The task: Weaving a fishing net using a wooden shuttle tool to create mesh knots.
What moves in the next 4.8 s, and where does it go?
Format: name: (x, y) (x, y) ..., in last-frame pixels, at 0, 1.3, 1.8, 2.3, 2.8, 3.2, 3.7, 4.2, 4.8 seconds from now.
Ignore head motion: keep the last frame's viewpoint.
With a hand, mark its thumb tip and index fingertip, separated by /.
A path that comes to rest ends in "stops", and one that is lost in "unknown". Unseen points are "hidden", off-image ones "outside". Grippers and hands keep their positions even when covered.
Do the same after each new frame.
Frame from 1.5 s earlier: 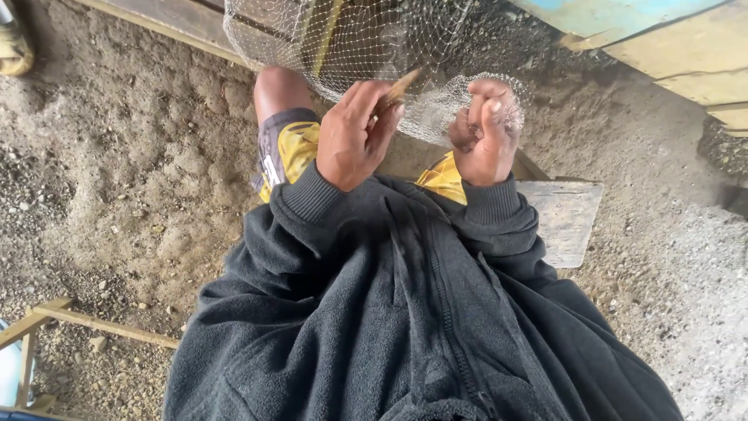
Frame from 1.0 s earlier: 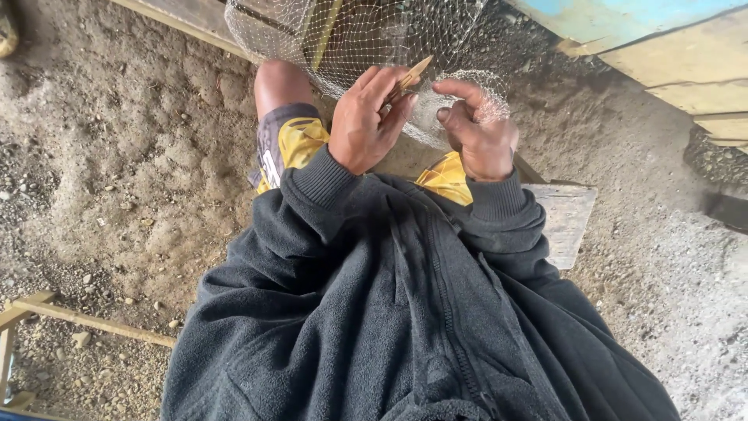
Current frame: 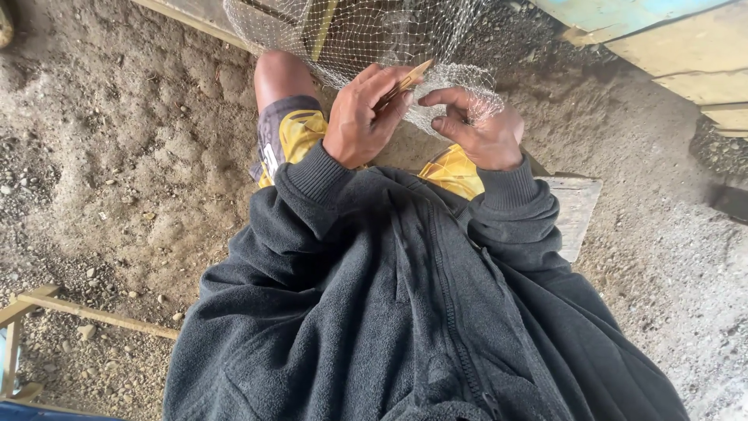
wooden netting shuttle: (407, 82) (434, 100) (492, 68) (534, 14) (432, 31) (362, 45) (437, 65) (413, 78) (386, 80)
white mesh fishing net: (380, 41) (394, 51) (374, 31) (416, 88) (401, 62) (416, 49) (383, 18) (390, 16) (387, 41)
left hand: (408, 94)/(410, 72) (412, 110)/(421, 100) (471, 74)/(473, 66) (469, 2)/outside outside (386, 54)/(402, 51) (411, 60)/(420, 53) (430, 79)/(443, 89) (381, 85)/(386, 81)
right hand: (433, 122)/(425, 107) (476, 97)/(477, 95) (476, 84)/(474, 82) (462, 78)/(459, 70) (469, 73)/(465, 73) (467, 71)/(466, 76) (465, 72)/(462, 73) (469, 87)/(447, 84) (451, 85)/(453, 73)

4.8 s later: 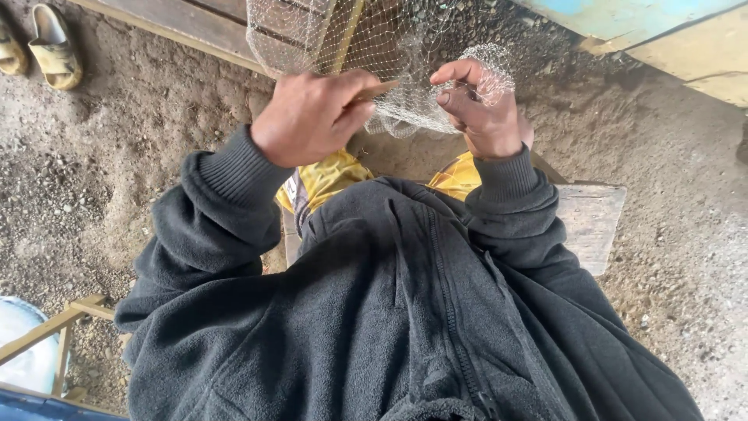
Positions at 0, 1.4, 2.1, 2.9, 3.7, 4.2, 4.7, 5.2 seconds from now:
wooden netting shuttle: (374, 90) (374, 51) (458, 202) (473, 212) (467, 215) (489, 191) (428, 116) (429, 75)
white mesh fishing net: (376, 56) (415, 96) (378, 79) (379, 77) (379, 74) (376, 70) (380, 66) (375, 46)
left hand: (368, 95)/(374, 91) (399, 81)/(419, 74) (448, 202)/(465, 160) (455, 211)/(484, 169) (454, 209)/(480, 170) (496, 201)/(488, 151) (428, 131)/(438, 102) (408, 82)/(422, 70)
right hand: (439, 93)/(440, 82) (449, 94)/(443, 85) (447, 113)/(442, 109) (437, 126)/(432, 114) (437, 114)/(435, 114) (454, 107)/(451, 93) (480, 84)/(471, 83) (481, 82)/(472, 83)

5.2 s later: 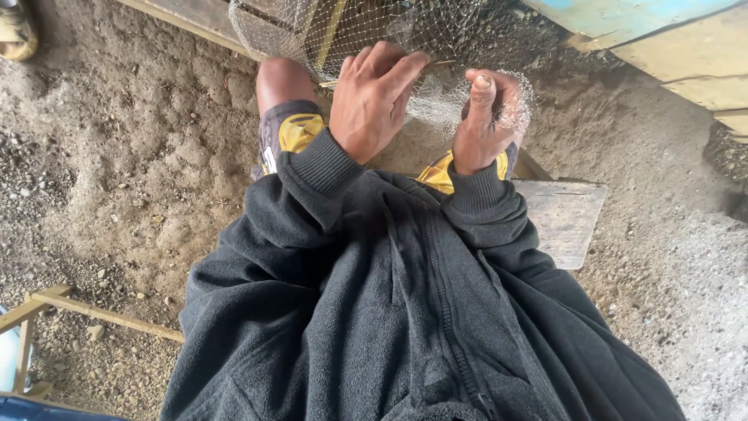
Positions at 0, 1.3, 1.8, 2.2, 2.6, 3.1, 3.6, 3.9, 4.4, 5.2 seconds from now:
wooden netting shuttle: (428, 67) (426, 64) (385, 112) (400, 133) (404, 158) (404, 180) (390, 192) (380, 197) (444, 223) (470, 230)
white mesh fishing net: (374, 33) (368, 42) (385, 52) (384, 56) (381, 62) (381, 64) (381, 66) (384, 66) (377, 62) (372, 55)
left hand: (406, 73)/(422, 62) (470, 110)/(482, 107) (389, 122)/(392, 108) (410, 135)/(415, 113) (414, 161)/(428, 139) (415, 178)/(433, 155) (406, 184)/(424, 162) (402, 190)/(418, 171) (435, 206)/(466, 175) (461, 205)/(495, 183)
right hand: (484, 78)/(473, 78) (439, 99)/(436, 103) (459, 87)/(450, 72) (458, 98)/(443, 86) (450, 111)/(440, 98) (448, 113)/(436, 98) (442, 117)/(427, 109) (438, 124)/(420, 112) (405, 122)/(407, 104) (403, 117)/(410, 110)

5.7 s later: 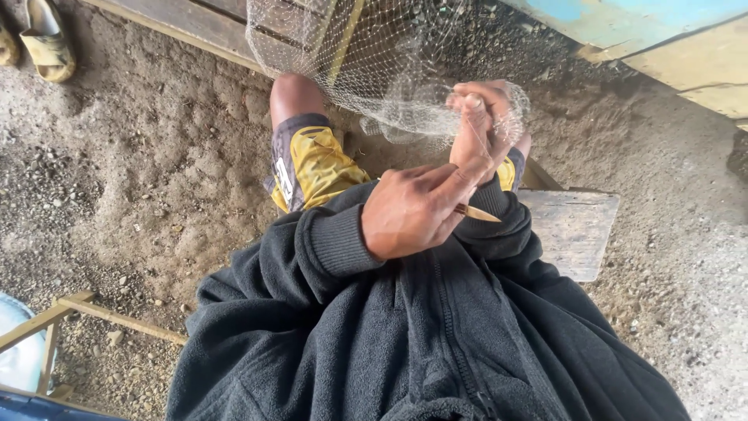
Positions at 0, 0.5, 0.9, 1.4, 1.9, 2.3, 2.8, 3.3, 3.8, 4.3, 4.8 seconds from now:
wooden netting shuttle: (470, 212) (478, 199) (481, 198) (484, 193) (486, 203) (484, 200) (422, 105) (403, 107) (433, 104) (439, 108) (441, 109)
left hand: (466, 198)/(486, 157) (470, 196)/(493, 149) (474, 194)/(491, 142) (472, 196)/(495, 145) (477, 202)/(498, 149) (485, 207)/(496, 143) (406, 111)/(410, 107) (395, 116)/(402, 100) (417, 111)/(424, 103) (426, 109)/(435, 100) (438, 116)/(447, 85)
right hand: (469, 99)/(458, 93) (470, 85)/(456, 93) (460, 118)/(443, 102) (488, 78)/(479, 82) (481, 122)/(446, 117) (456, 109)/(453, 103) (470, 108)/(461, 105) (484, 108)/(478, 101) (480, 111)/(474, 104) (476, 108)/(469, 105) (454, 119)/(449, 116)

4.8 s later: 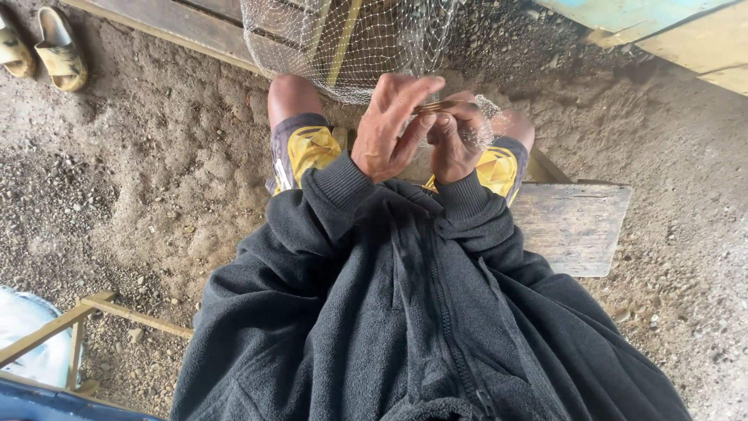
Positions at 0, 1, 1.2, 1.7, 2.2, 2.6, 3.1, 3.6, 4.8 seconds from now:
wooden netting shuttle: (430, 108) (365, 139) (369, 141) (341, 165) (330, 166) (310, 172) (382, 114) (395, 99) (464, 202)
white mesh fishing net: (372, 53) (376, 73) (377, 72) (380, 72) (376, 61) (374, 64) (376, 60) (374, 56) (378, 63)
left hand: (428, 114)/(436, 83) (375, 144)/(373, 124) (373, 144)/(369, 110) (370, 157)/(386, 153) (364, 171)/(386, 167) (341, 153)/(369, 144) (373, 119)/(378, 103) (377, 105)/(384, 99) (478, 195)/(485, 197)
right hand: (445, 116)/(440, 113) (438, 118)/(431, 106) (434, 118)/(429, 106) (427, 119)/(428, 106) (415, 119)/(423, 115) (420, 108)/(423, 112) (437, 112)/(422, 89) (435, 117)/(424, 89) (436, 117)/(426, 96)

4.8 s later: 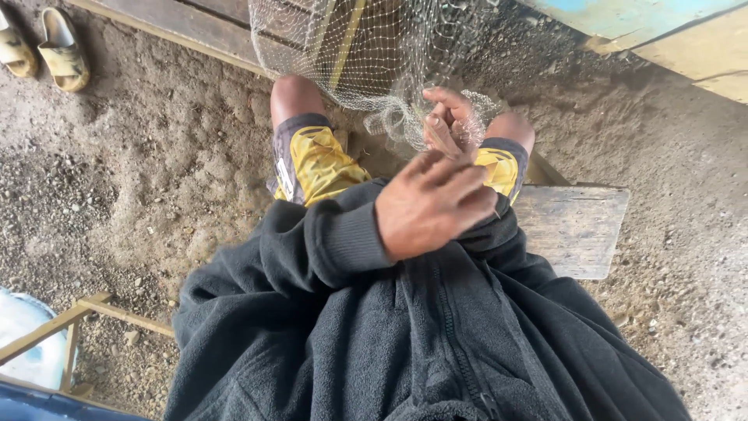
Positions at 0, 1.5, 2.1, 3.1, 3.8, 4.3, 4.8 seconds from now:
wooden netting shuttle: (467, 201) (423, 113) (426, 111) (339, 218) (392, 162) (448, 190) (453, 196)
white mesh fishing net: (383, 64) (383, 66) (382, 58) (385, 70) (380, 70) (386, 83) (389, 87)
left hand: (482, 194)/(488, 196) (415, 119)/(424, 107) (420, 116)/(431, 96) (361, 205)/(378, 199) (407, 156)/(429, 138) (443, 183)/(465, 152) (445, 190)/(463, 162)
right hand: (440, 118)/(430, 98) (497, 118)/(443, 87) (500, 108)/(440, 90) (461, 104)/(435, 95) (446, 113)/(437, 99) (464, 117)/(446, 105) (465, 117)/(453, 107)

